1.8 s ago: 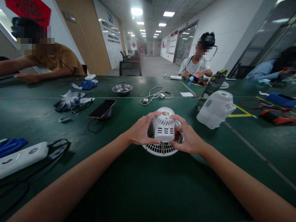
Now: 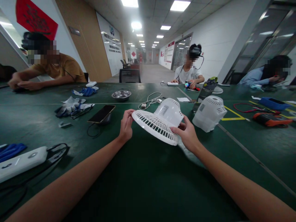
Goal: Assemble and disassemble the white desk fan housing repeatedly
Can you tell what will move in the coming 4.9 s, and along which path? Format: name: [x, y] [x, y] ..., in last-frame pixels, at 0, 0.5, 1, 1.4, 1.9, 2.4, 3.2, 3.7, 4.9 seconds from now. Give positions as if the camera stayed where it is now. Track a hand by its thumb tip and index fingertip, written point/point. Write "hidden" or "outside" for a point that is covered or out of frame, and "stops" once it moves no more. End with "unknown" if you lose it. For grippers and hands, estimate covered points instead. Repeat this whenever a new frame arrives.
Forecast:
white vented motor cover: [170, 113] [168, 121] [176, 120] [181, 120] [182, 122] [182, 122] [191, 117] hidden hidden
stack of white motor covers: [209, 114] [209, 114] [209, 114] [209, 114] [206, 112] [206, 105] [201, 104] [208, 108] [210, 108]
white vented motor cover: [216, 105] [216, 105] [216, 105] [216, 105] [211, 105] [212, 96] [208, 93] [215, 98] [218, 98]
left hand: [131, 115]/[136, 113] [145, 119]/[144, 122] [146, 123]/[145, 123] [143, 122]/[141, 121] stops
right hand: [170, 127]/[175, 113] [172, 122]/[163, 126] [175, 123]/[179, 114] [178, 127]/[181, 115] [205, 113]/[219, 106] [197, 114]/[212, 110] [193, 114]/[207, 107] [205, 113]/[218, 105] [214, 110]/[226, 101]

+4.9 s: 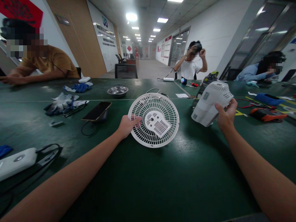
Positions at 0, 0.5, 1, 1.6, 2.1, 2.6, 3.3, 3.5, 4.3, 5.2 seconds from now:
white round fan grille with motor: [154, 120] [154, 120] [154, 120] [154, 120] [154, 121] [155, 128] [152, 137] [152, 148] stops
stack of white motor covers: [211, 104] [212, 104] [209, 109] stops
white vented motor cover: [220, 93] [221, 93] [195, 100] [180, 115] [177, 115] [177, 115] [177, 115] [176, 115] [163, 117] [163, 127]
right hand: [216, 105]/[228, 96] [215, 104]/[229, 96] [194, 112]/[209, 99] [178, 120]/[183, 111] [170, 123]/[162, 125] [173, 129]/[178, 118] [179, 122]/[183, 110] [178, 123]/[183, 108] [171, 130]/[176, 110] [168, 140]/[168, 115]

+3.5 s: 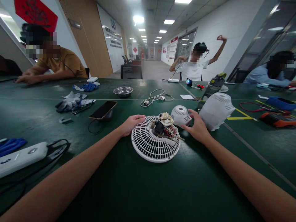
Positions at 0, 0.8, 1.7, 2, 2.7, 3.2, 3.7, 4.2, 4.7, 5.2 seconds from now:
white round fan grille with motor: [156, 138] [156, 138] [156, 138] [156, 138] [156, 138] [156, 138] [156, 138] [156, 138] [156, 138] [156, 147]
white vented motor cover: [181, 117] [168, 118] [168, 128] [167, 128] [165, 127] [164, 127] [165, 127] [165, 127] stops
left hand: [145, 119]/[147, 117] [146, 119]/[147, 117] [159, 141]/[162, 125] [160, 141]/[163, 125] [160, 140]/[163, 123] [158, 142]/[162, 124] [159, 139]/[163, 123] [161, 139]/[163, 122] [161, 141]/[163, 121] [160, 143]/[163, 118]
right hand: [182, 125]/[188, 110] [175, 131]/[180, 112] [171, 142]/[172, 116] [172, 141]/[172, 115] [168, 140]/[170, 115] [167, 140]/[170, 115] [168, 140]/[170, 114] [169, 137]/[172, 115] [168, 141]/[174, 113] [167, 142]/[174, 113]

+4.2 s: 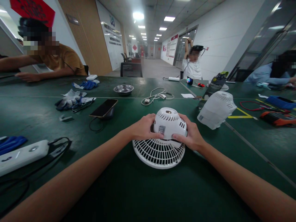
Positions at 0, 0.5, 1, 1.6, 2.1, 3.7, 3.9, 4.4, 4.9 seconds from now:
white round fan grille with motor: [159, 146] [159, 146] [159, 145] [159, 143] [159, 144] [158, 144] [158, 144] [165, 136] [166, 137]
left hand: [163, 137]/[166, 120] [163, 139]/[165, 119] [163, 141]/[166, 117] [162, 139]/[164, 120] [162, 137]/[165, 120] [164, 138]/[163, 122] [162, 139]/[163, 121] [161, 140]/[164, 105] [164, 142]/[168, 112]
right hand: [172, 135]/[174, 114] [171, 139]/[176, 111] [170, 140]/[176, 111] [170, 137]/[175, 111] [170, 135]/[174, 114] [170, 137]/[174, 114] [169, 137]/[173, 114] [176, 140]/[176, 113] [175, 143]/[172, 115]

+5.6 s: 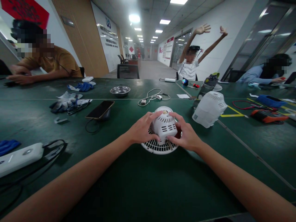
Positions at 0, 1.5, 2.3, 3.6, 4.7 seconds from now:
white round fan grille with motor: [160, 135] [163, 122] [154, 122] stops
stack of white motor covers: [209, 110] [209, 110] [209, 110] [200, 102] [211, 105]
white vented motor cover: [164, 125] [173, 124] [188, 114] [187, 117] hidden
white vented motor cover: [216, 101] [216, 101] [216, 101] [209, 87] [217, 95]
left hand: [160, 139]/[160, 113] [145, 116]/[145, 111] [143, 116]/[142, 118] stops
right hand: [168, 137]/[169, 114] [178, 120]/[173, 113] [186, 120]/[191, 108] [194, 110]/[207, 104] [213, 105]/[226, 100]

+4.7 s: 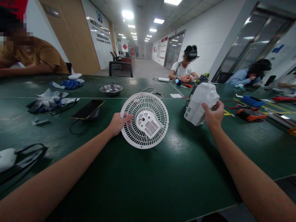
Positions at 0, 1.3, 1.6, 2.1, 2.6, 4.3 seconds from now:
stack of white motor covers: [201, 104] [199, 108] [200, 108] [197, 107] stops
white vented motor cover: [207, 94] [168, 117] [168, 118] [168, 118] [167, 117] [168, 112]
right hand: [203, 104]/[215, 99] [171, 120]/[175, 117] [194, 108]/[208, 99] [199, 109]/[210, 100] [168, 122]/[172, 108] [162, 127]/[167, 122]

